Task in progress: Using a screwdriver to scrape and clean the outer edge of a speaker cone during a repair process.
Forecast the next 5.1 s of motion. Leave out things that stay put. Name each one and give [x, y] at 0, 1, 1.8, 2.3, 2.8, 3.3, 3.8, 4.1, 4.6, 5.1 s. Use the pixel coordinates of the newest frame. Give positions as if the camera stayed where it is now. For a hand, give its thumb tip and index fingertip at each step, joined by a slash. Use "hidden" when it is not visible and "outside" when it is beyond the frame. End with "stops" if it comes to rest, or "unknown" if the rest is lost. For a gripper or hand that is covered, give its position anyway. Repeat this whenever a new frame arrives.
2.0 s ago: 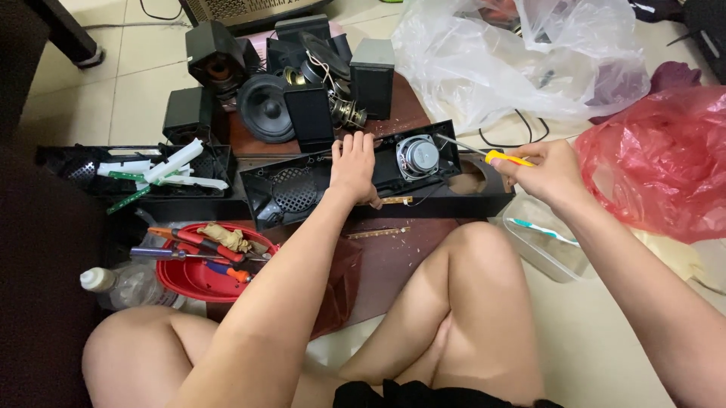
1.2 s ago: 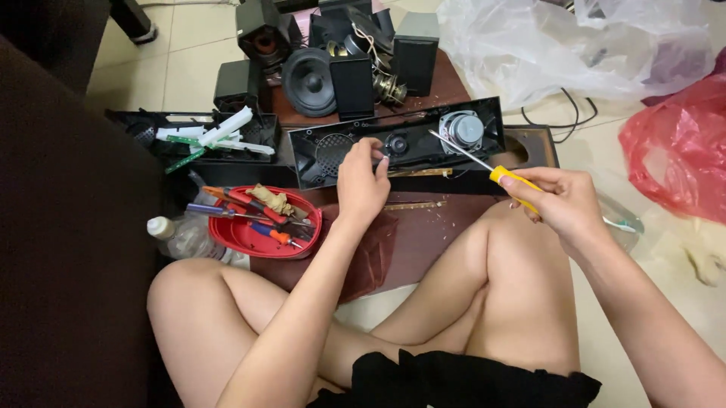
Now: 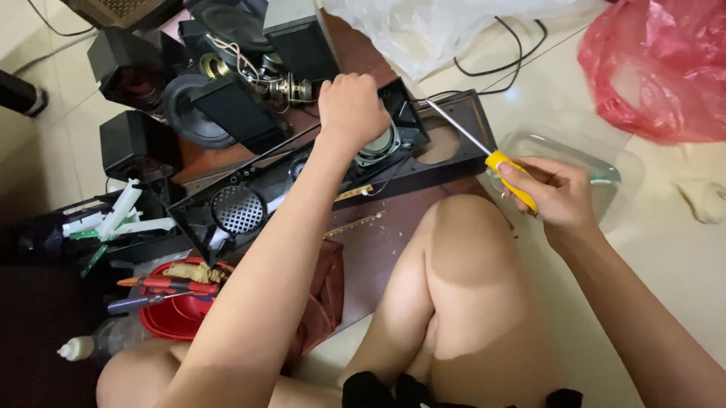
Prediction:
yellow-handled screwdriver: [493, 159] [507, 157] [519, 155] [509, 152] [510, 153] [503, 158] [446, 181] [401, 195] [366, 210] [365, 215]
left hand: [370, 102]/[363, 102] [365, 115]/[360, 112] [364, 105]/[360, 102] [367, 108]/[376, 111] [367, 113]/[377, 119] [357, 93]/[353, 103] [321, 119]/[331, 131] [248, 207]/[256, 203] [201, 274]/[192, 284] [207, 292]/[193, 300]
right hand: [506, 172]/[503, 164] [521, 170]/[516, 163] [533, 168]/[526, 162] [521, 160]/[519, 157] [523, 161]/[520, 158] [514, 164]/[511, 162] [454, 188]/[456, 182] [409, 202]/[409, 192] [376, 214]/[374, 209] [379, 220]/[377, 218]

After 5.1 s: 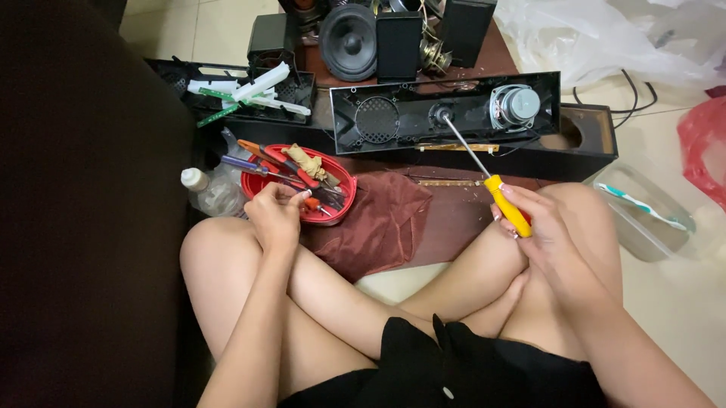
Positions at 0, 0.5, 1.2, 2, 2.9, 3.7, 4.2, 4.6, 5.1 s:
yellow-handled screwdriver: [491, 180] [495, 179] [629, 178] [582, 174] [586, 134] [585, 125] [576, 126] [574, 133] [567, 135]
black plastic speaker panel with silver driver: [446, 114] [446, 114] [446, 114] [430, 125] stops
left hand: [308, 196]/[295, 197] [295, 177]/[296, 204] [464, 135]/[461, 66] [492, 165]/[497, 88] stops
right hand: [508, 187]/[497, 188] [511, 186]/[500, 188] [643, 190]/[622, 190] [583, 185]/[572, 185] [596, 150]/[597, 151] [606, 107]/[610, 119] [568, 132]/[577, 123] [574, 154]/[563, 147] [573, 129]/[594, 134]

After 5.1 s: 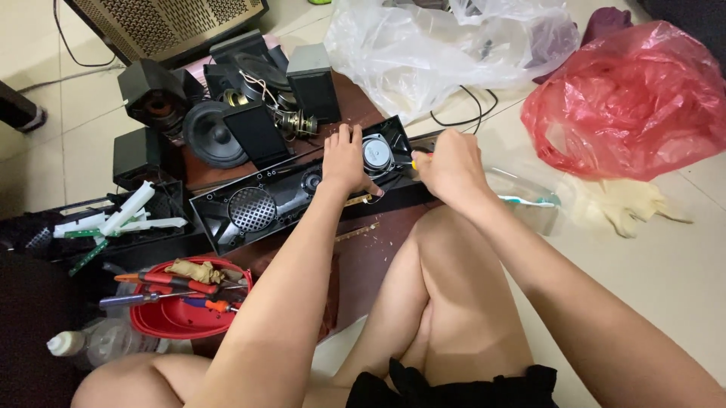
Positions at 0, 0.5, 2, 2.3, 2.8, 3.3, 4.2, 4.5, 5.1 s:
yellow-handled screwdriver: [415, 163] [426, 157] [423, 155] [423, 156] [424, 156] [429, 152] [429, 151] [442, 149] [426, 153]
right hand: [416, 158]/[437, 155] [438, 170]/[428, 151] [427, 153]/[428, 148] [426, 153]/[429, 147] [429, 151]/[431, 146] [436, 148]/[436, 143] [435, 147]/[438, 140] [447, 145]/[453, 137] [434, 150]/[434, 142]

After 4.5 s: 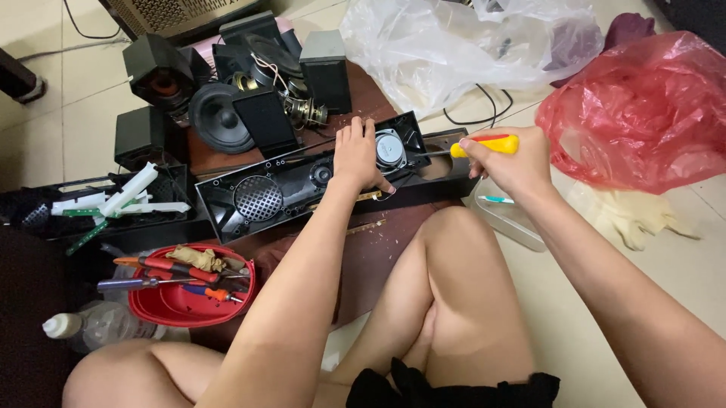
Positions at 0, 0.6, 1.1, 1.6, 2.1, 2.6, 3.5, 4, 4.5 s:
yellow-handled screwdriver: [458, 150] [443, 153] [441, 149] [433, 144] [433, 142] [425, 150] stops
right hand: [464, 146]/[471, 138] [451, 150]/[452, 142] [443, 149]/[450, 137] [427, 154]/[430, 140] [442, 120]/[454, 133] [428, 148]/[435, 140] [433, 162]/[436, 135] [432, 137]/[447, 131] [433, 163]/[430, 147]

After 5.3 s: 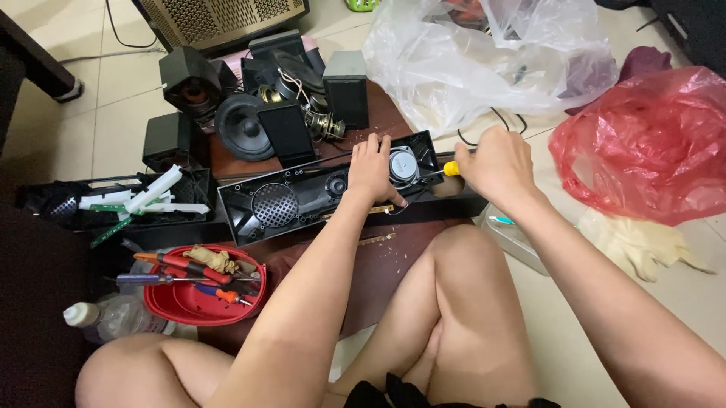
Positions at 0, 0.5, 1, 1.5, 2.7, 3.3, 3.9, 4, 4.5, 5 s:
right hand: [461, 148]/[480, 165] [456, 174]/[450, 157] [463, 139]/[476, 168] [440, 175]/[445, 171] [451, 177]/[452, 157] [460, 165]/[475, 154] [477, 160]/[491, 173] [463, 158]/[481, 163] [446, 177]/[452, 140] [476, 154]/[494, 164]

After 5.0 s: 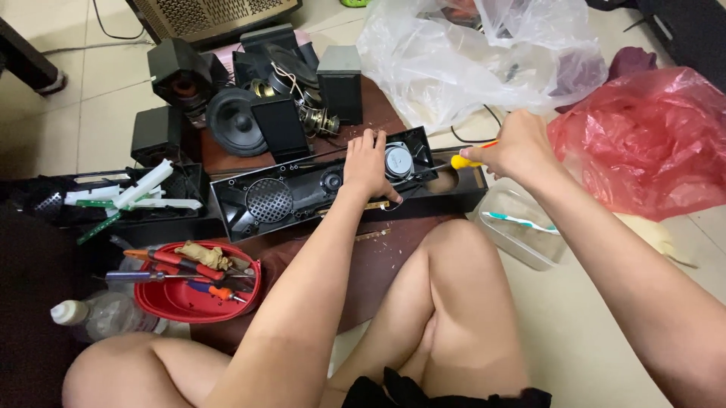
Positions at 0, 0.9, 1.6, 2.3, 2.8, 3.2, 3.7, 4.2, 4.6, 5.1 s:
yellow-handled screwdriver: [458, 162] [437, 153] [443, 143] [446, 133] [439, 132] [438, 127] [437, 127] [436, 130] [432, 125] [441, 128]
left hand: [398, 200]/[380, 134] [449, 185]/[446, 139] [450, 166]/[435, 147] [451, 153]/[439, 132] [448, 151]/[435, 132] [437, 151]/[431, 140] [434, 151]/[429, 141] [444, 153]/[436, 132] [440, 156]/[434, 137] [445, 160]/[437, 139]
right hand: [474, 151]/[492, 160] [455, 162]/[441, 138] [442, 135]/[472, 133] [447, 122]/[466, 121] [436, 123]/[461, 128] [430, 129]/[448, 118] [425, 131]/[444, 131] [436, 130]/[451, 124] [430, 132]/[443, 122] [435, 128]/[442, 120]

